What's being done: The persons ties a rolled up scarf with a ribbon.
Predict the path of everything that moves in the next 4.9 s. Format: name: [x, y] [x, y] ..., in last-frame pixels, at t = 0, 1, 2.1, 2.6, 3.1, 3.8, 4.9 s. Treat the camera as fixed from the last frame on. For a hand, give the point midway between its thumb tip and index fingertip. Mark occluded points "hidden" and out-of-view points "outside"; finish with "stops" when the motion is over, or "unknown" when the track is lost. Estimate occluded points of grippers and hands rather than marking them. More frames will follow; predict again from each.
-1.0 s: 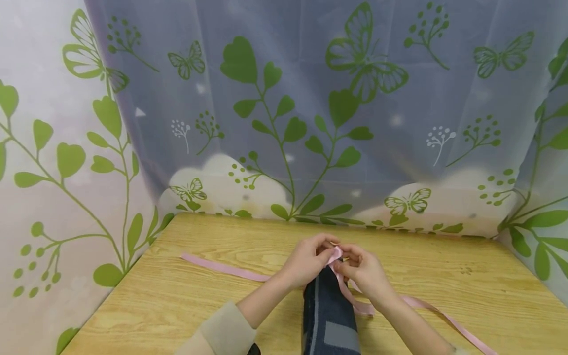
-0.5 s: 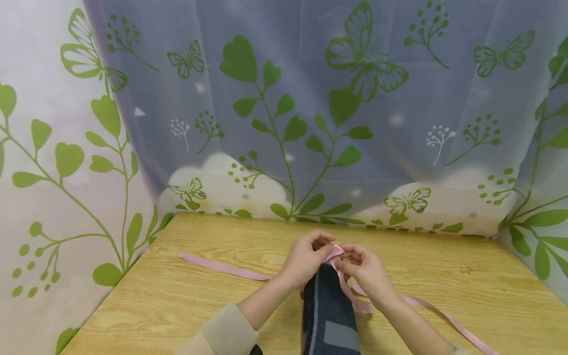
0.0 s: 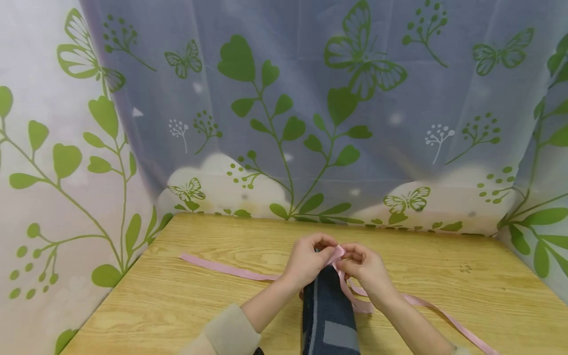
pink satin ribbon: [339, 269] [335, 270] [332, 264] [332, 266] [331, 269] [330, 272] [328, 274]
left hand: [334, 243] [330, 249] [322, 246] [317, 246] [312, 245] [298, 244] [284, 249]
right hand: [335, 253] [335, 252] [340, 251] [347, 249] [353, 251] [357, 250] [367, 263]

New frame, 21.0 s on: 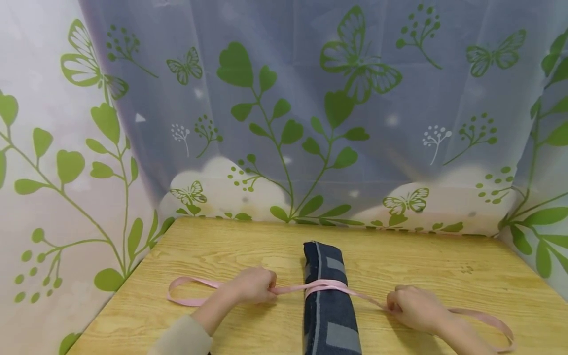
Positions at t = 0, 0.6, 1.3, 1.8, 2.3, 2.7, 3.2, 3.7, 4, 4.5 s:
left hand: [274, 290] [259, 283] [236, 271] [235, 268] [245, 262] [254, 249] [251, 242] [252, 240] [255, 239] [263, 236]
right hand: [383, 308] [381, 306] [408, 299] [417, 293] [413, 273] [412, 269] [414, 269] [409, 263] [403, 262] [390, 257]

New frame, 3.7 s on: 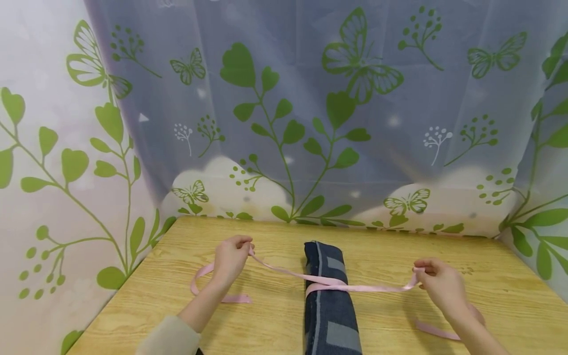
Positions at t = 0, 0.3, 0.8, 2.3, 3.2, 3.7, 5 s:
left hand: [253, 239] [257, 238] [264, 236] [274, 242] [290, 236] [303, 233] [333, 239]
right hand: [410, 263] [403, 263] [390, 257] [359, 253] [351, 254] [344, 252] [334, 250]

